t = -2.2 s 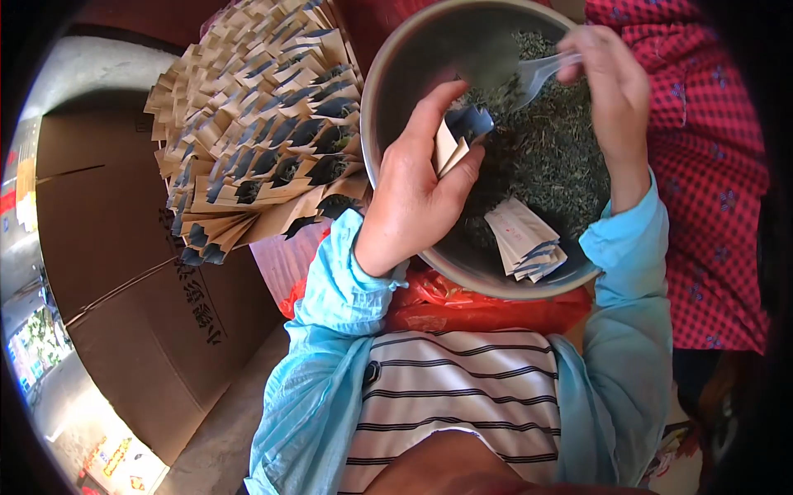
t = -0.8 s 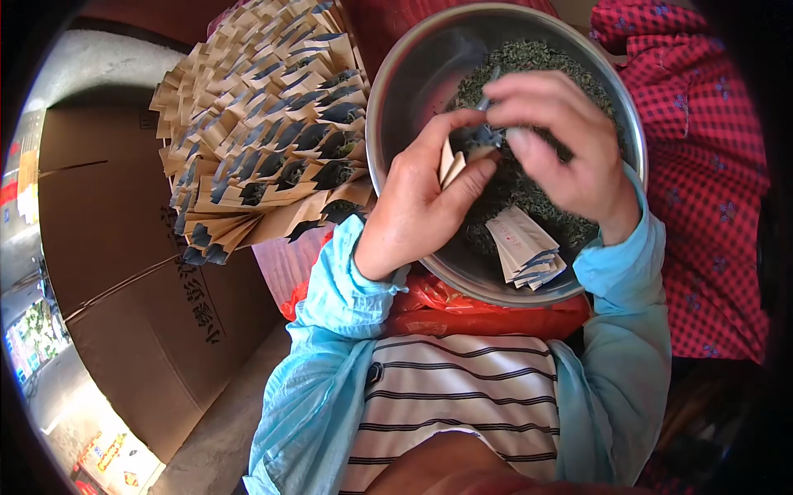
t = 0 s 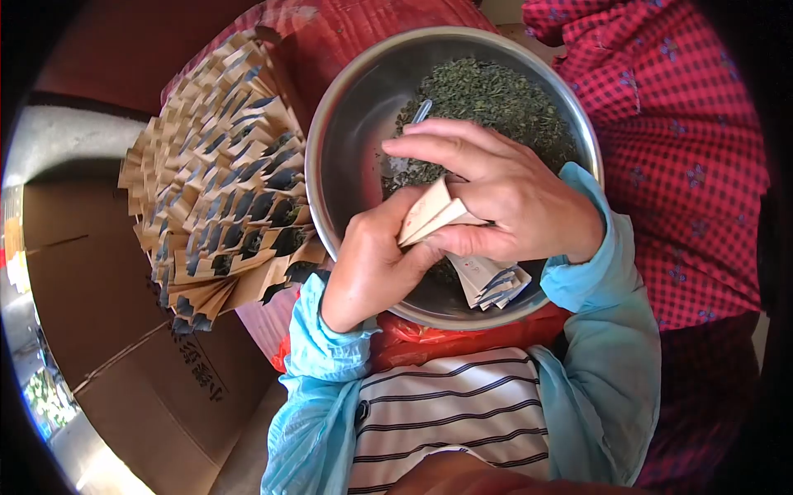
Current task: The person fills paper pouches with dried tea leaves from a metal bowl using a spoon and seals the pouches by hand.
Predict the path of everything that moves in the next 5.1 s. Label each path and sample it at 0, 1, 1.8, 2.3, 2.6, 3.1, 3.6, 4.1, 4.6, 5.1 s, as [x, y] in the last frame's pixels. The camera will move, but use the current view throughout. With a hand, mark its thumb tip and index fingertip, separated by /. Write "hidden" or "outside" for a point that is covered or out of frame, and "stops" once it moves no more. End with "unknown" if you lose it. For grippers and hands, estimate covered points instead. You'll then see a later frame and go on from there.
clear plastic spoon: [420, 115] [420, 115] [420, 115] [420, 115] [420, 115] [408, 130] [392, 108] [447, 99] [432, 130] [407, 140]
small bunch of brown paper pouches: [434, 213] [383, 215] hidden hidden hidden hidden hidden hidden hidden hidden
brown paper pouch: hidden hidden hidden hidden hidden [470, 236] [430, 204] [420, 205] [417, 192] [402, 211]
left hand: [447, 238]/[439, 197] [286, 243]/[230, 208] [273, 191]/[221, 163] [288, 239]/[235, 190] [459, 279]/[488, 237] [464, 247]/[454, 229] [424, 192]/[421, 179] [424, 185]/[419, 185] [409, 192]/[409, 161] [399, 175]/[362, 125]
right hand: [441, 247]/[431, 200] [412, 205]/[406, 182] outside outside outside [440, 109]/[417, 91] [432, 127]/[425, 115] [475, 51]/[463, 52] [460, 92]/[449, 88] [412, 152]/[409, 143]

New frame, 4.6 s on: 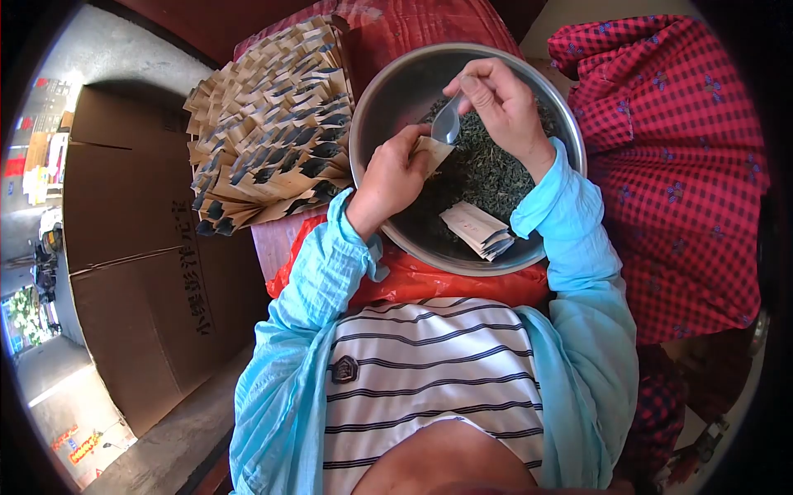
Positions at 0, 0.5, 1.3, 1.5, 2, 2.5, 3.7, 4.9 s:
clear plastic spoon: [450, 118] [430, 125] [438, 108] [442, 99] [465, 94] [482, 90] hidden hidden
brown paper pouch: [429, 157] [414, 167] [425, 126] [423, 125] [418, 123] [422, 122] [414, 118] [405, 116]
left hand: [423, 155]/[427, 134] [417, 139]/[399, 100] [430, 151]/[410, 97] [430, 149]/[408, 99] [428, 147]/[402, 95] [428, 150]/[400, 97] [426, 142]/[396, 93] [424, 136]/[394, 89]
right hand: [465, 82]/[460, 80] [429, 121]/[429, 117] [442, 109]/[441, 98] [470, 89]/[464, 79] [460, 111]/[460, 110] [491, 63]/[483, 74] [436, 145]/[433, 150] [438, 127]/[433, 121]

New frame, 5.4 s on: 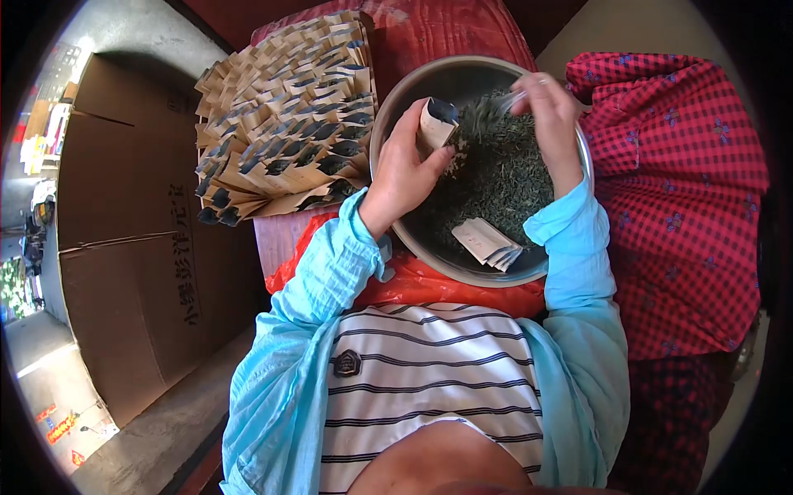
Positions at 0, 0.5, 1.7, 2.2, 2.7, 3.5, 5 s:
clear plastic spoon: [503, 104] [455, 116] hidden hidden [454, 141] [464, 149] [486, 136]
brown paper pouch: [436, 126] [442, 133] [450, 147] [446, 151] [255, 197] hidden hidden
left hand: [448, 150]/[428, 99] [451, 159]/[432, 111] [455, 166]/[448, 127] [440, 165]/[433, 138] [257, 209]/[237, 187] [482, 248]/[487, 237] [442, 162]/[436, 126]
right hand: [518, 84]/[506, 94] [475, 125]/[479, 116] [455, 159]/[458, 148] [490, 132]/[475, 117] [489, 108]/[477, 94] [482, 138]/[480, 133] [495, 123]/[491, 123]

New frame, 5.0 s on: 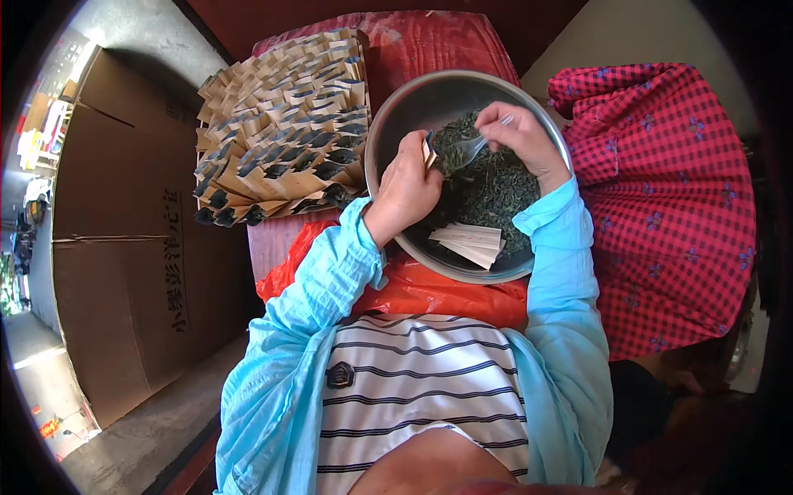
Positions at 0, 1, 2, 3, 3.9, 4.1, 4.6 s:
clear plastic spoon: [471, 145] [469, 145] [461, 138] [441, 198] [458, 145] [460, 136] [465, 111]
brown paper pouch: [429, 152] [441, 171] [442, 162] [419, 146] [422, 146] stops
left hand: [430, 169]/[425, 136] [442, 180]/[434, 148] [455, 183]/[430, 146] [439, 159]/[419, 127] [443, 161]/[421, 131] stops
right hand: [480, 132]/[476, 133] [491, 128]/[484, 124] [457, 140]/[456, 133] [442, 176]/[440, 180] [473, 127]/[474, 126] [445, 183]/[448, 181] [498, 102]/[487, 105]

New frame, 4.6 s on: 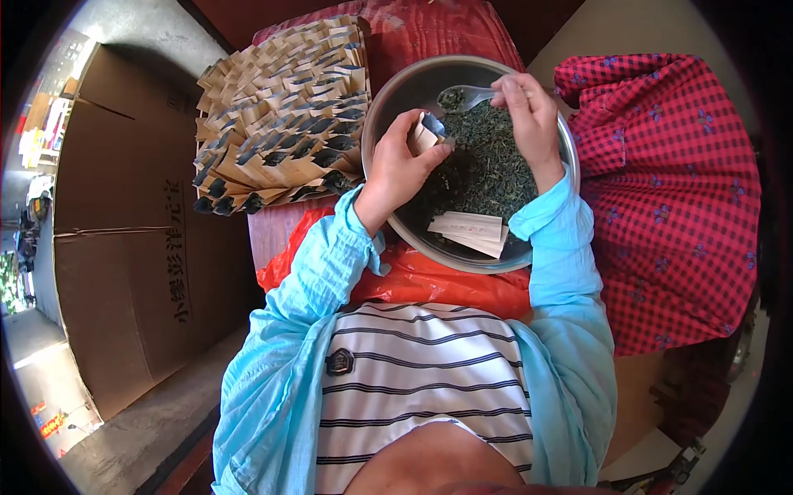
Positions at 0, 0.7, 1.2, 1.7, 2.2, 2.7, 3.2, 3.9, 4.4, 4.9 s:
clear plastic spoon: [468, 97] [463, 101] [458, 119] [447, 113] [439, 128] [431, 144] [423, 159] stops
brown paper pouch: [428, 134] [426, 135] [424, 132] [426, 131] [374, 150] [312, 178] hidden hidden hidden hidden
brown paper pouch: hidden hidden hidden hidden hidden hidden hidden [434, 119] [464, 141] hidden
left hand: [446, 149]/[424, 118] [446, 150]/[421, 119] [444, 146]/[419, 113] [440, 146]/[419, 111] [412, 192]/[404, 148] [352, 133]/[326, 89] [356, 126]/[326, 85] [437, 139]/[447, 127] [460, 175]/[464, 142] [459, 228]/[461, 223]
right hand: [502, 87]/[491, 89] [486, 97]/[486, 97] [478, 101]/[473, 103] [474, 112]/[480, 106] [430, 161]/[426, 150] [338, 170]/[329, 162] [471, 233]/[469, 211] [456, 123]/[458, 123] [479, 155]/[483, 152] [529, 204]/[530, 197]

